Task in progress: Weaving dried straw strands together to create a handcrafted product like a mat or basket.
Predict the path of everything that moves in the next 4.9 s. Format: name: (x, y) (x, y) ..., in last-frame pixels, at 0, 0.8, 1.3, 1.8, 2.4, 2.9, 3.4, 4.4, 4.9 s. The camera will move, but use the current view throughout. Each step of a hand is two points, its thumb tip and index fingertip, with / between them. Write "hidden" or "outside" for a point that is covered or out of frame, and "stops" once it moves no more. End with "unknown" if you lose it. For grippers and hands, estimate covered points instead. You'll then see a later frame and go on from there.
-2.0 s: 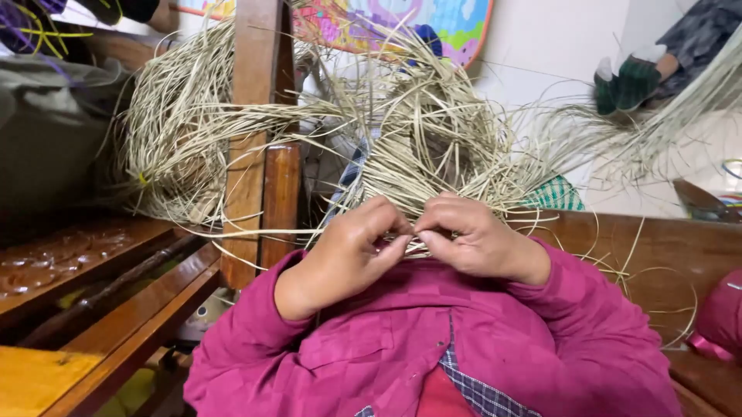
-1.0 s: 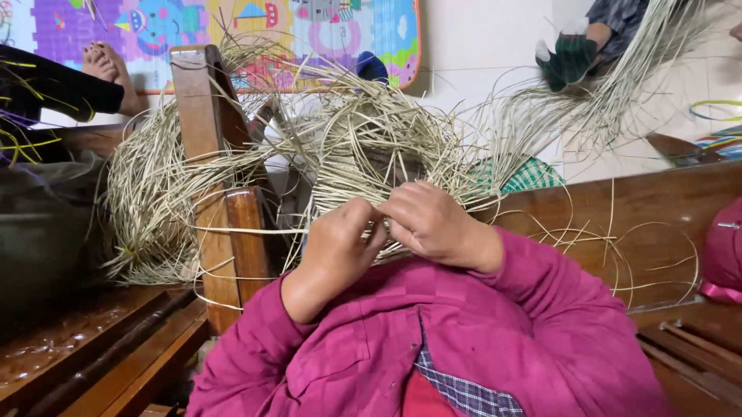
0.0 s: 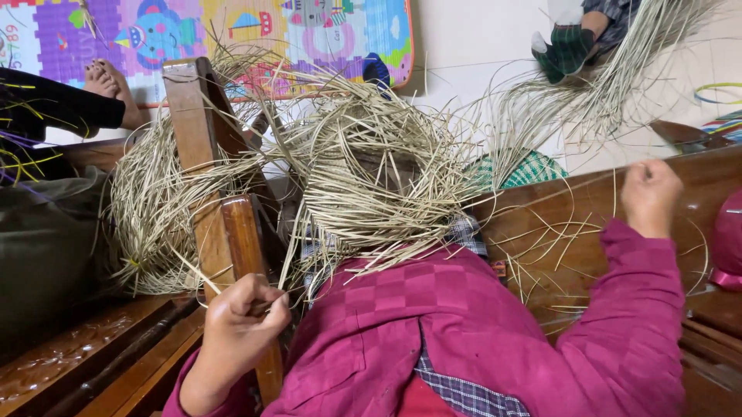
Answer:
long dried straw strand: (249, 305) (229, 276) (138, 267) (111, 211) (345, 247) (358, 232) (434, 128) (306, 210) hidden
left hand: (287, 302)/(277, 316) (218, 278)/(224, 283) (136, 271)/(138, 274) (97, 287)/(99, 286) (343, 247)/(340, 247) (279, 273)/(280, 270) (294, 235)/(294, 239) (259, 256)/(245, 237) (317, 183)/(313, 186)
right hand: (641, 168)/(628, 176) (741, 183)/(723, 190) unknown

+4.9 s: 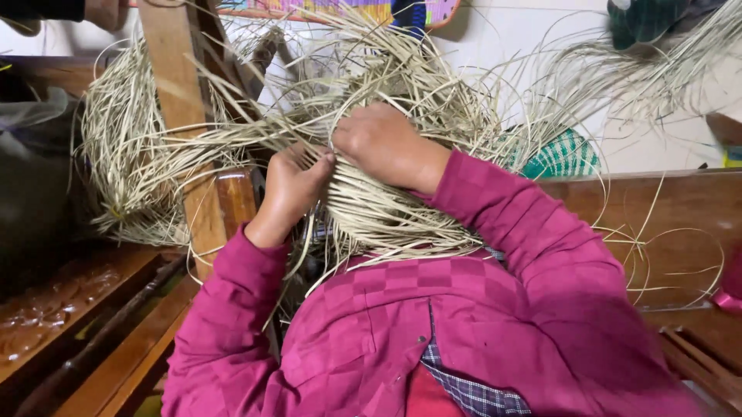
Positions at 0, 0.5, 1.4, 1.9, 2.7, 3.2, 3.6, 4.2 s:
right hand: (336, 146)/(348, 148) (341, 128)/(353, 124) (331, 144)/(327, 144) (332, 157)/(337, 157) (304, 148)/(314, 145) (331, 137)/(334, 132) (385, 157)/(365, 138) (347, 131)/(350, 125)

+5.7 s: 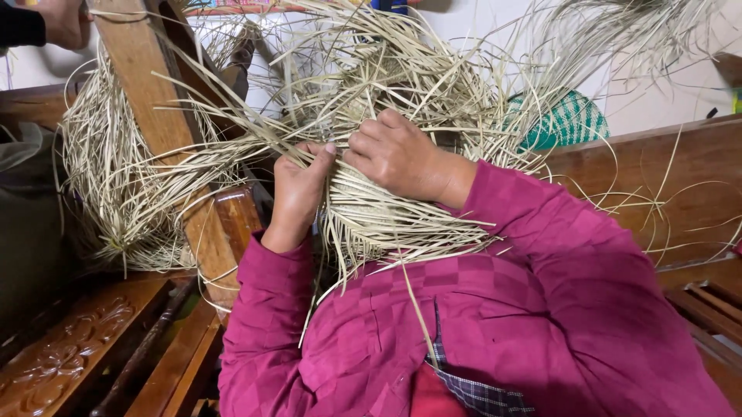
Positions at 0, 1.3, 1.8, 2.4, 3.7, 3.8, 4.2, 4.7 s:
right hand: (343, 153)/(352, 156) (313, 148)/(314, 148) (355, 166)/(363, 169) (350, 138)/(359, 145) (355, 162)/(360, 159) (347, 160)/(352, 159) (331, 126)/(317, 115) (358, 124)/(355, 125)

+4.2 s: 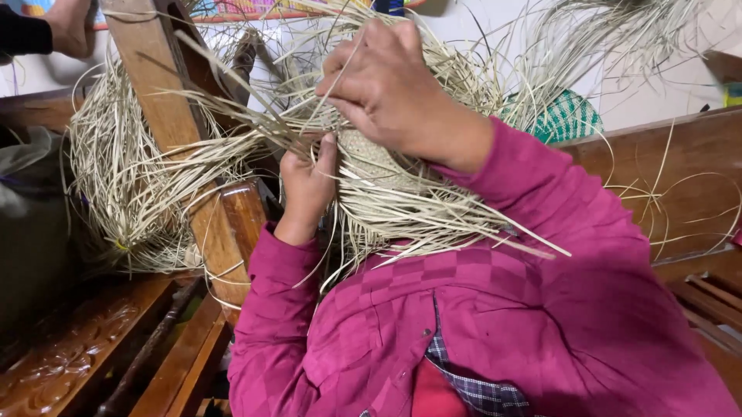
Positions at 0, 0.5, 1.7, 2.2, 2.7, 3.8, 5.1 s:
left hand: (329, 138)/(333, 137) (327, 136)/(327, 155) (331, 135)/(332, 136) (330, 147)/(332, 141) (329, 140)/(328, 145) (330, 144)/(334, 148) (173, 63)/(180, 74)
right hand: (329, 115)/(315, 105) (355, 117)/(352, 118) (342, 125)/(351, 121) (391, 132)/(390, 135) (391, 144)/(375, 141) (337, 137)/(336, 122) (353, 154)/(357, 157)

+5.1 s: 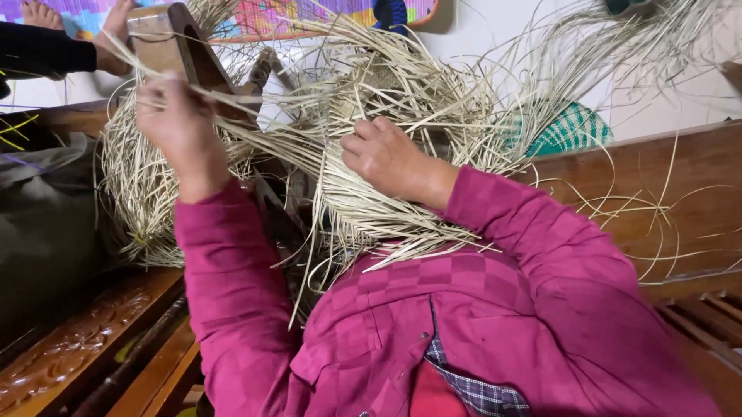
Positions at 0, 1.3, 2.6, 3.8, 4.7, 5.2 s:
partly woven straw basket: (397, 148) (390, 151) (376, 142) (387, 143) (387, 145) (393, 148)
left hand: (183, 73)/(188, 83) (325, 158)/(327, 159) (322, 163)/(323, 159) (323, 158)/(323, 155) (330, 160)/(326, 164) (330, 150)/(330, 158)
right hand: (343, 156)/(347, 159) (340, 160)/(352, 156) (314, 161)/(314, 158) (324, 148)/(321, 146) (290, 157)/(295, 145) (343, 177)/(343, 168)

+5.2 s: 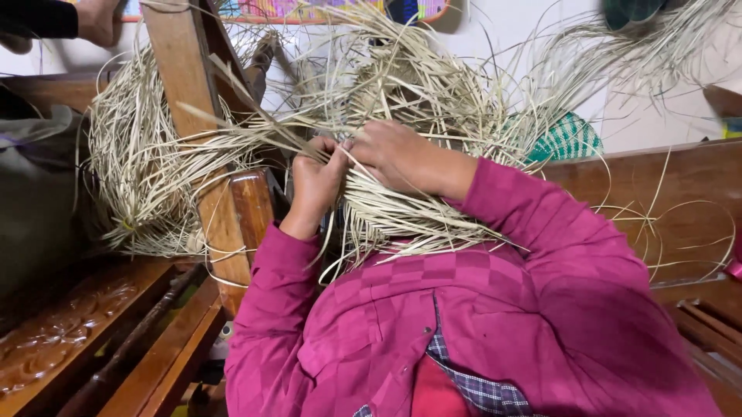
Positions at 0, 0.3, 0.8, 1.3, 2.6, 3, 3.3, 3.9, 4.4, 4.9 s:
left hand: (345, 140)/(344, 147) (187, 84)/(204, 91) (332, 178)/(244, 158) (252, 211)/(241, 209) (328, 171)/(334, 177) (325, 172)/(331, 174) (330, 170)/(336, 167) (333, 169)/(335, 173) (331, 161)/(335, 169) (333, 161)/(334, 167)
right hand: (358, 168)/(358, 159) (359, 172)/(357, 164) (352, 168)/(356, 160) (359, 165)/(351, 157) (329, 163)/(322, 158) (326, 178)/(331, 171) (334, 176)/(340, 173) (326, 165)/(331, 161) (336, 171)/(347, 167) (332, 157)/(335, 152)

